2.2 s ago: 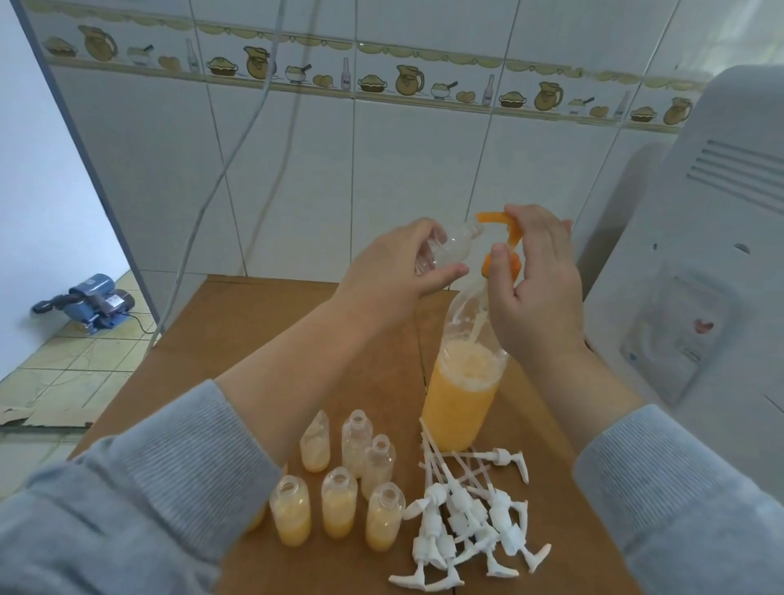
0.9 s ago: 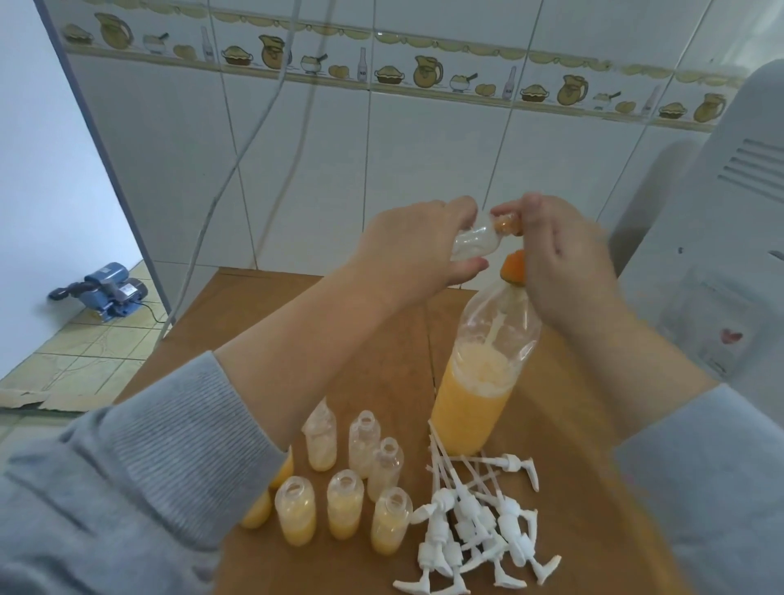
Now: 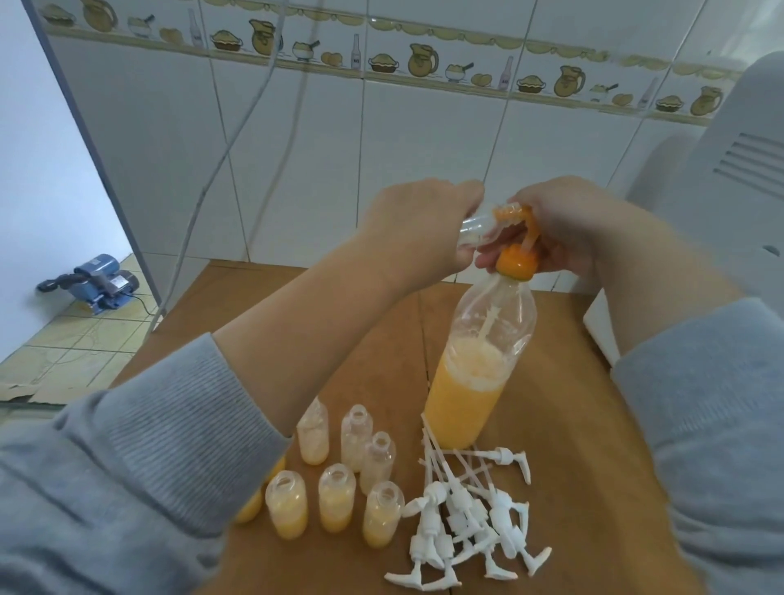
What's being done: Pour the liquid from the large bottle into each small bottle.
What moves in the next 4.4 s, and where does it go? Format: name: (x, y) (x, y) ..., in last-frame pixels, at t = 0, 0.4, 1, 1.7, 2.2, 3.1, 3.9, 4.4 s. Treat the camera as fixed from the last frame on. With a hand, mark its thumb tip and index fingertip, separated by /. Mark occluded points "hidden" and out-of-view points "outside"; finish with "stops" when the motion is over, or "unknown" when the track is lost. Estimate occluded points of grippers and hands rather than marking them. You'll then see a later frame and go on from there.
small clear plastic bottle: (472, 232) (476, 231) (472, 232) (472, 245) (472, 243) (478, 237) (475, 250) (475, 251)
left hand: (474, 229)/(467, 206) (468, 228)/(467, 209) (463, 225)/(467, 205) (452, 236)/(463, 222) (454, 237)/(465, 221) (479, 248)/(471, 217) (488, 270)/(468, 230) (485, 267)/(465, 227)
right hand: (519, 208)/(498, 246) (516, 207)/(495, 239) (508, 185)/(486, 219) (505, 215)/(510, 215) (508, 201)/(513, 207) (508, 192)/(506, 223) (496, 218)/(493, 235) (502, 201)/(504, 227)

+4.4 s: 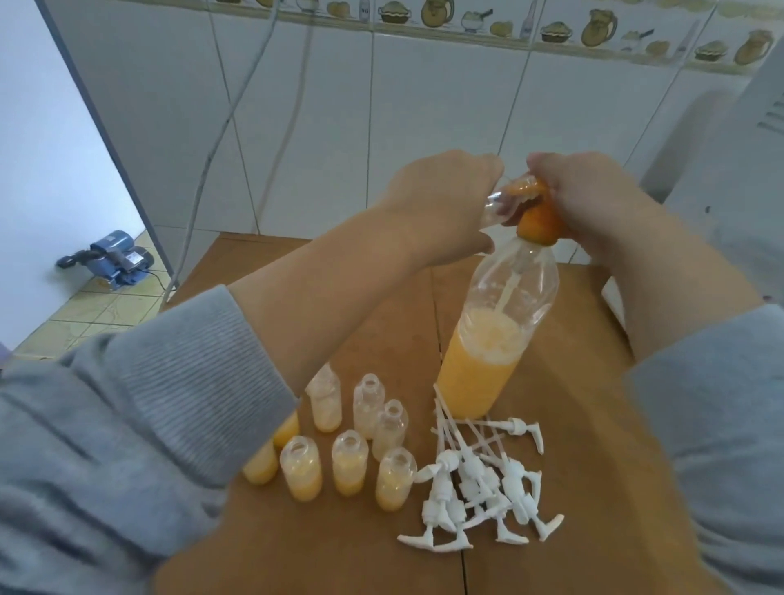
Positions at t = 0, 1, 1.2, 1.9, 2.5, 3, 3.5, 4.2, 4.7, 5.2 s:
small clear plastic bottle: (495, 207) (277, 355) (278, 361) (261, 380) (261, 380) hidden hidden hidden hidden hidden
small clear plastic bottle: hidden (315, 357) (315, 357) (316, 354) (329, 248) (463, 211) (470, 184) (486, 193) (494, 199) (488, 205)
left hand: (503, 230)/(483, 186) (305, 355)/(291, 343) (293, 369)/(287, 357) (316, 368)/(320, 337) (341, 225)/(326, 227) (494, 217)/(477, 196) (497, 196)/(475, 162) (487, 201)/(473, 185) (474, 200)/(482, 185) (467, 208)/(475, 191)
right hand: (523, 157)/(525, 185) (537, 124)/(503, 195) (532, 130)/(501, 192) (532, 126)/(500, 190) (536, 134)/(502, 201) (534, 132)/(505, 193) (530, 131)/(495, 194) (533, 132)/(525, 169) (524, 186)/(533, 188) (520, 197)/(530, 204)

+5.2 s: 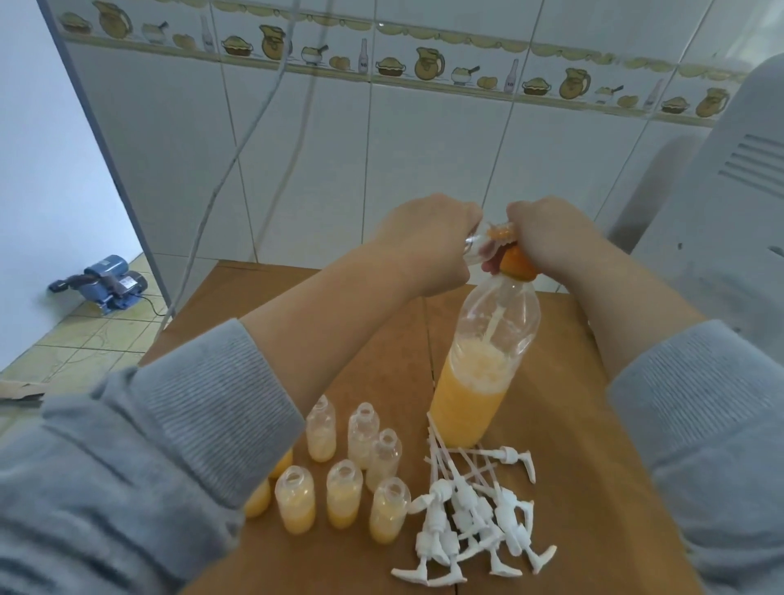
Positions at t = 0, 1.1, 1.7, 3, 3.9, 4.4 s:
small clear plastic bottle: (475, 247) (478, 252) (483, 241) (487, 239) (486, 237) (493, 242)
left hand: (457, 248)/(464, 234) (484, 285)/(469, 255) (488, 272)/(474, 241) (471, 238)/(475, 221) (466, 234)/(471, 216) (473, 237)/(478, 222)
right hand: (505, 238)/(515, 244) (512, 228)/(516, 233) (522, 224)/(527, 225) (521, 226)/(528, 224) (518, 219)/(519, 228) (527, 223)/(531, 229)

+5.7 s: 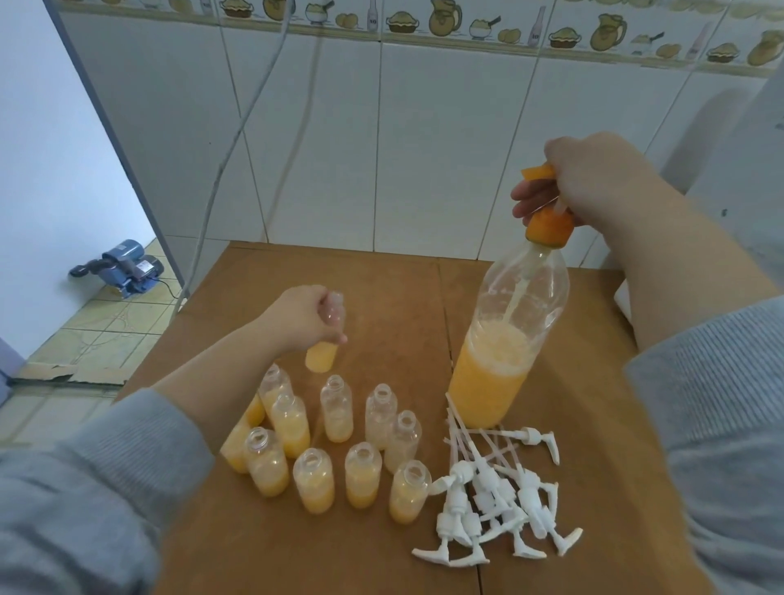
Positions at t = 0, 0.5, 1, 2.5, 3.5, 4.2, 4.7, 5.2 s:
small clear plastic bottle: (326, 336) (312, 368) (308, 337) stops
small clear plastic bottle: (337, 410) (337, 410) (339, 413) (493, 207) (498, 208) (508, 194) (516, 197) (506, 198)
left hand: (349, 341)/(332, 316) (312, 375)/(325, 343) (344, 412)/(359, 378) (508, 226)/(490, 191) (515, 220)/(507, 161) (521, 202)/(523, 134) (528, 202)/(529, 136) (519, 201)/(523, 137)
right hand: (546, 150)/(520, 182) (548, 150)/(521, 182) (547, 150)/(523, 183) (550, 222)/(571, 161) (536, 244)/(559, 184) (558, 220)/(578, 166) (568, 220)/(584, 170) (560, 217)/(573, 171)

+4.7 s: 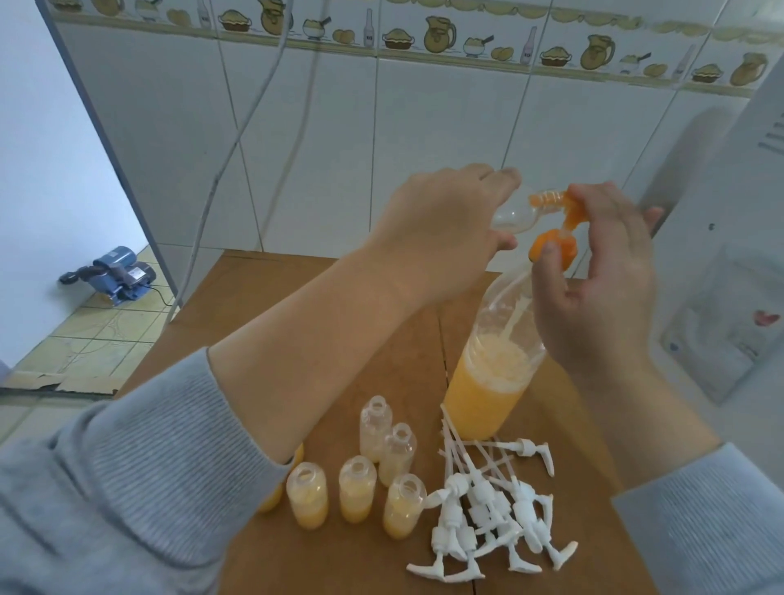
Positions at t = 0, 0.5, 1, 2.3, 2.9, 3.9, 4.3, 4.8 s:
small clear plastic bottle: (511, 216) (501, 216) (506, 214) (500, 228) (501, 215) (503, 219) (368, 296) (321, 421)
left hand: (522, 218)/(523, 154) (514, 217)/(517, 155) (515, 214)/(522, 152) (505, 236)/(507, 183) (509, 226)/(507, 182) (508, 227)/(513, 174) (399, 305)/(384, 277) (337, 424)/(344, 384)
right hand: (562, 236)/(576, 187) (553, 232)/(565, 188) (577, 218)/(570, 188) (568, 230)/(561, 200) (581, 219)/(566, 189) (579, 227)/(574, 190) (585, 216)/(576, 176) (588, 210)/(571, 179)

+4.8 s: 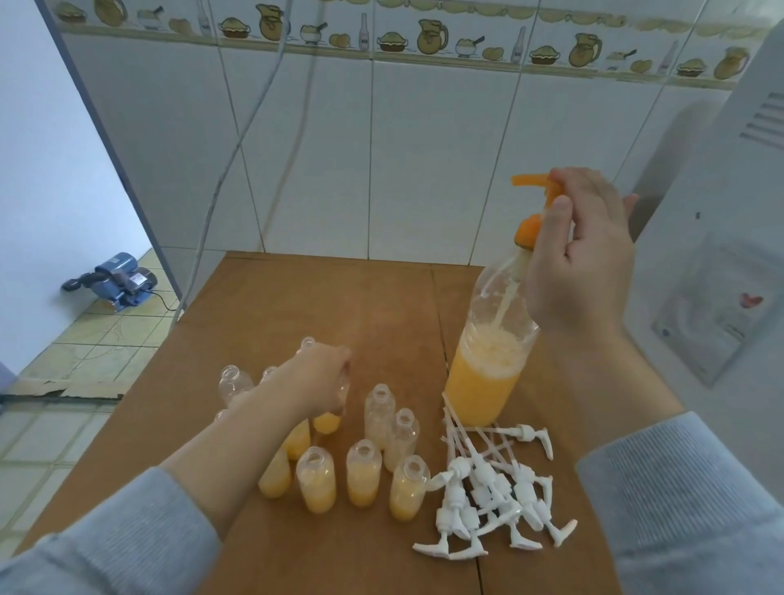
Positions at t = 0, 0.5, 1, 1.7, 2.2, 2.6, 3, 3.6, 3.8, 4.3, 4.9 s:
small clear plastic bottle: (328, 402) (333, 418) stops
small clear plastic bottle: (380, 415) (380, 415) (377, 395) (467, 223) (488, 203) (491, 217) (492, 221) (489, 218) (501, 210) (494, 207) (498, 214)
left hand: (342, 412)/(348, 374) (369, 427)/(379, 386) (381, 400)/(384, 371) (489, 240)/(464, 200) (500, 215)/(496, 163) (500, 228)/(495, 179) (503, 227)/(497, 180) (504, 226)/(502, 179) (513, 219)/(510, 175) (506, 216)/(504, 170) (508, 227)/(505, 181)
right hand: (573, 197)/(557, 170) (574, 198)/(561, 168) (573, 197)/(562, 167) (572, 203)/(562, 170) (565, 200)/(554, 173) (553, 221)/(549, 191) (546, 219)/(545, 190) (544, 224)/(546, 191) (567, 207)/(560, 181) (558, 202)/(551, 178) (558, 216)/(552, 188)

